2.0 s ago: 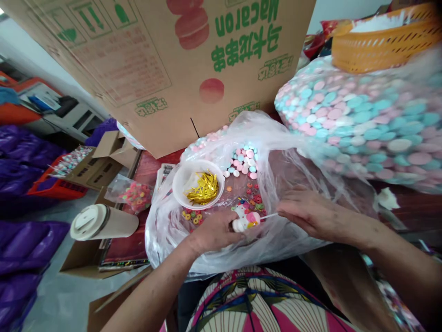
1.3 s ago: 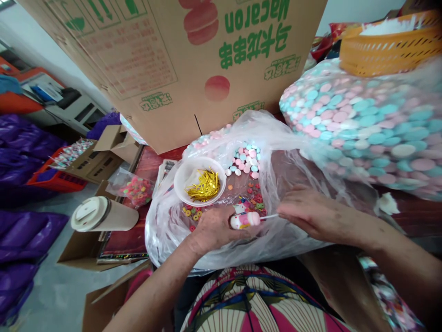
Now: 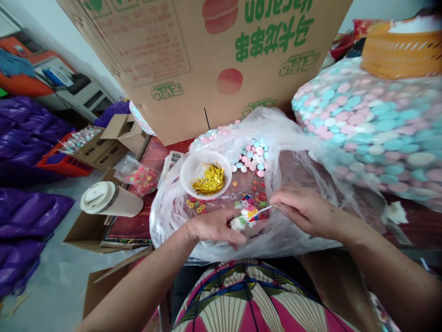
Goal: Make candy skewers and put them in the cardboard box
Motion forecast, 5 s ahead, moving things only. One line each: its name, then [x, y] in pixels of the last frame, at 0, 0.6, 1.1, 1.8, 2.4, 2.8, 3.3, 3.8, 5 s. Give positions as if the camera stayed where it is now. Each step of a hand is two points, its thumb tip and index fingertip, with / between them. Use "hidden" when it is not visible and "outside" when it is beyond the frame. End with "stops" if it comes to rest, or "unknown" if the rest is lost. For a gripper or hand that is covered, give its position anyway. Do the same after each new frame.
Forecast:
candy skewer: [247, 218] [244, 222] [246, 230] [240, 197] [240, 203] [242, 202] [242, 201] [237, 198] [234, 214]
clear printed candy wrapper: hidden hidden [232, 220] [233, 206] [234, 213] [235, 212] [235, 207] [231, 209] [231, 220]
left hand: [252, 240]/[253, 223] [237, 250]/[240, 241] [240, 280]/[250, 261] [239, 210]/[234, 202] unknown
right hand: [276, 205]/[277, 214] [283, 207]/[285, 216] [290, 203]/[285, 211] [239, 206]/[241, 208] [243, 219]/[236, 226] [248, 217]/[232, 209] [241, 218]/[223, 206] [239, 211]/[227, 199] [246, 169]/[255, 186]

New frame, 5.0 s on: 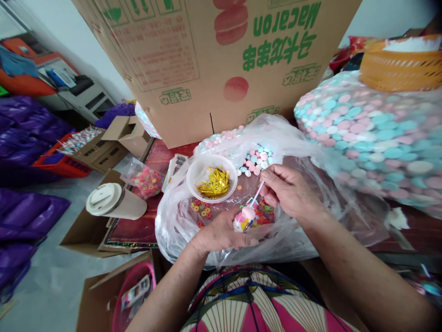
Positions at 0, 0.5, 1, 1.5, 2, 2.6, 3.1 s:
candy skewer: [244, 218] [244, 216] [245, 224] [243, 223] [228, 242] [193, 244] [203, 235]
clear printed candy wrapper: [240, 224] [237, 227] [244, 232] [241, 228] [223, 250] [192, 251] [202, 240]
left hand: [260, 244]/[258, 220] [249, 231]/[252, 220] [243, 216]/[243, 229] [250, 227]/[254, 241] [237, 242]/[233, 253] [197, 224]/[201, 232] [207, 219]/[210, 223]
right hand: [258, 174]/[265, 190] [252, 186]/[258, 203] [247, 193]/[254, 206] [242, 220]/[248, 229] [241, 236]/[234, 233] [214, 182]/[214, 188] [215, 207]/[208, 210]

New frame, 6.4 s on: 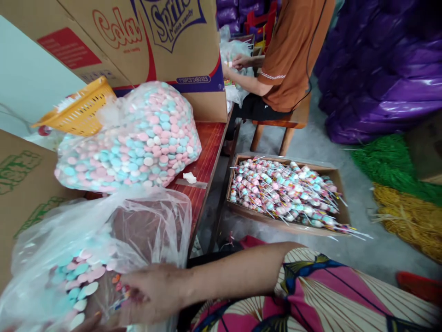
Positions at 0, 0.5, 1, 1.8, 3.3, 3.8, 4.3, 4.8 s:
stack of printed wrappers: outside outside [142, 328] outside outside outside outside outside

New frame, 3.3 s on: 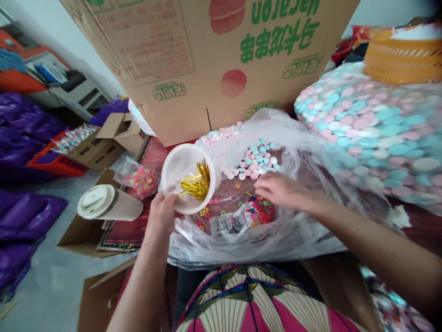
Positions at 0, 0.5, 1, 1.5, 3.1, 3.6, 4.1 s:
plastic bowl of gold twist ties: [189, 179] [179, 209] [199, 204] [221, 213] hidden [154, 157] [153, 156]
stack of printed wrappers: [235, 221] [235, 223] [240, 159] [211, 209] hidden [156, 157] hidden
stack of printed wrappers: [171, 169] [171, 169] [171, 169] [171, 169] [162, 187] [171, 156] [133, 149]
left hand: [181, 195]/[180, 189] [157, 224]/[157, 215] [174, 210]/[174, 203] [195, 217]/[200, 212] unknown
right hand: [256, 188]/[256, 188] [247, 225]/[244, 216] [247, 174]/[251, 176] [219, 208]/[210, 203] [169, 180]/[159, 180] [183, 154]/[181, 152] [142, 155]/[143, 146]

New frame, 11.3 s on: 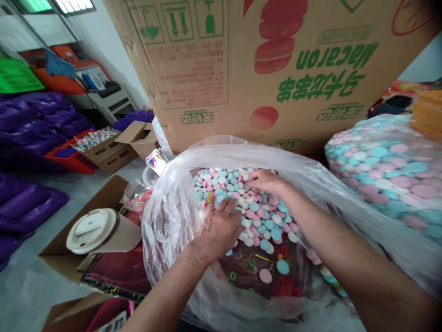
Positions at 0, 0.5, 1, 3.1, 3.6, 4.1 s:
plastic bowl of gold twist ties: [153, 175] [153, 175] [153, 175] [153, 175] [152, 181] [166, 180]
stack of printed wrappers: [157, 162] [157, 162] [157, 162] [157, 162] [155, 171] [160, 164]
white candy piece: hidden [249, 218] [238, 238] hidden hidden hidden
left hand: [241, 224]/[240, 215] [235, 248]/[238, 237] [233, 255]/[234, 244] [185, 257]/[190, 246] [159, 181]/[153, 172] [172, 172]/[153, 165]
right hand: [245, 184]/[251, 185] [253, 212]/[254, 212] [238, 242]/[234, 233] [155, 192]/[155, 195] [156, 171]/[150, 165] [153, 155]/[156, 158]

